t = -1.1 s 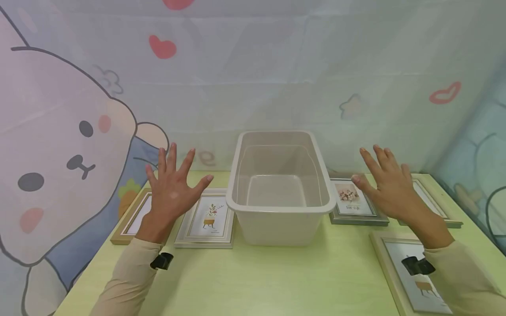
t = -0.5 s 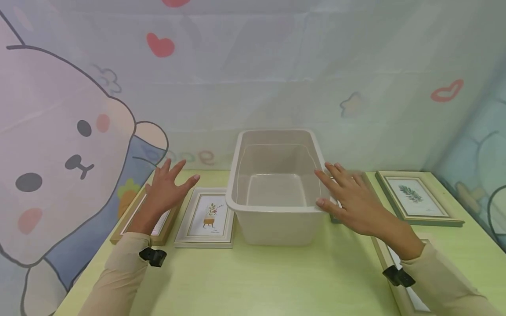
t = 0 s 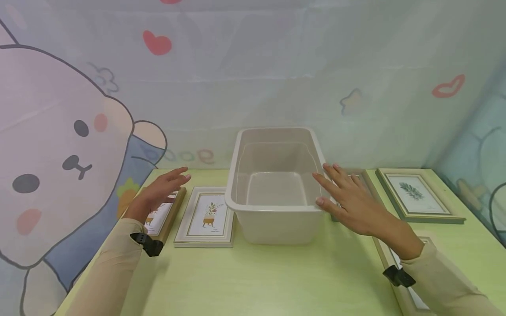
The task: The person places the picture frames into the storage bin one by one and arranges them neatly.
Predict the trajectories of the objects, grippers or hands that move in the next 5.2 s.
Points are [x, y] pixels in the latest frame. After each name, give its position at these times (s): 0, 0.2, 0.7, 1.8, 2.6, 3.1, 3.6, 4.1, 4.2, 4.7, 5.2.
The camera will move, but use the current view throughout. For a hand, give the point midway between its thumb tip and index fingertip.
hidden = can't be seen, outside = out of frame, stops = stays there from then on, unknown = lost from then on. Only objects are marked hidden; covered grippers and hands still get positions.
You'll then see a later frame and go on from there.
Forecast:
white picture frame with gold trim: [206, 216] [206, 216] [206, 216] [210, 218] [212, 216] [212, 215] [211, 210] [210, 205] [210, 203] [203, 188] [190, 163]
left hand: [191, 171] [192, 170] [204, 181] [205, 190] [206, 188] [202, 189] [202, 183] [198, 177] [196, 176] [186, 163] [171, 140]

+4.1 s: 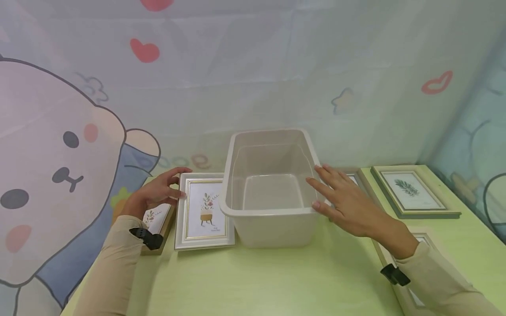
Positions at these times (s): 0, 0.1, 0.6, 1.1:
white picture frame with gold trim: [206, 211] [205, 209] [198, 194] [183, 169]
left hand: [192, 183] [191, 182] [179, 169] [164, 147]

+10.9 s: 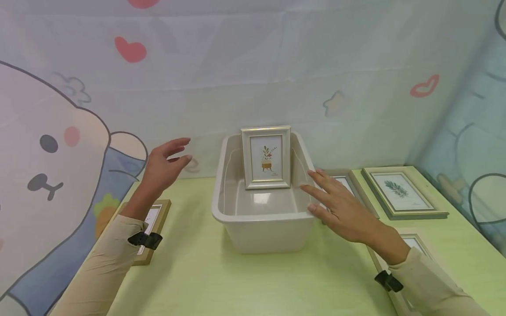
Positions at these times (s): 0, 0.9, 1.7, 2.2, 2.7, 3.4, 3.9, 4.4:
tan wooden picture frame with potted plant print: [145, 228] [145, 228] [141, 230] [139, 232] [142, 229] [149, 234] [157, 219] [163, 193]
left hand: [192, 149] [152, 190] unknown

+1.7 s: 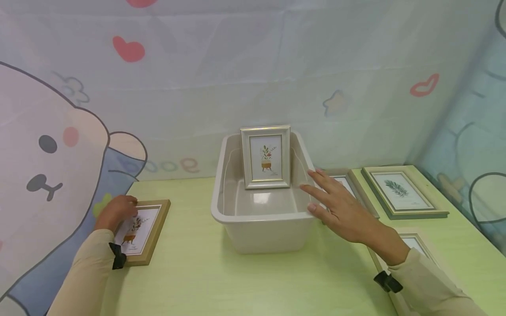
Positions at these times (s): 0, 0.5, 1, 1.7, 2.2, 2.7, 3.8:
tan wooden picture frame with potted plant print: [139, 231] [139, 232] [142, 229] [149, 234] [156, 219] [163, 194] hidden

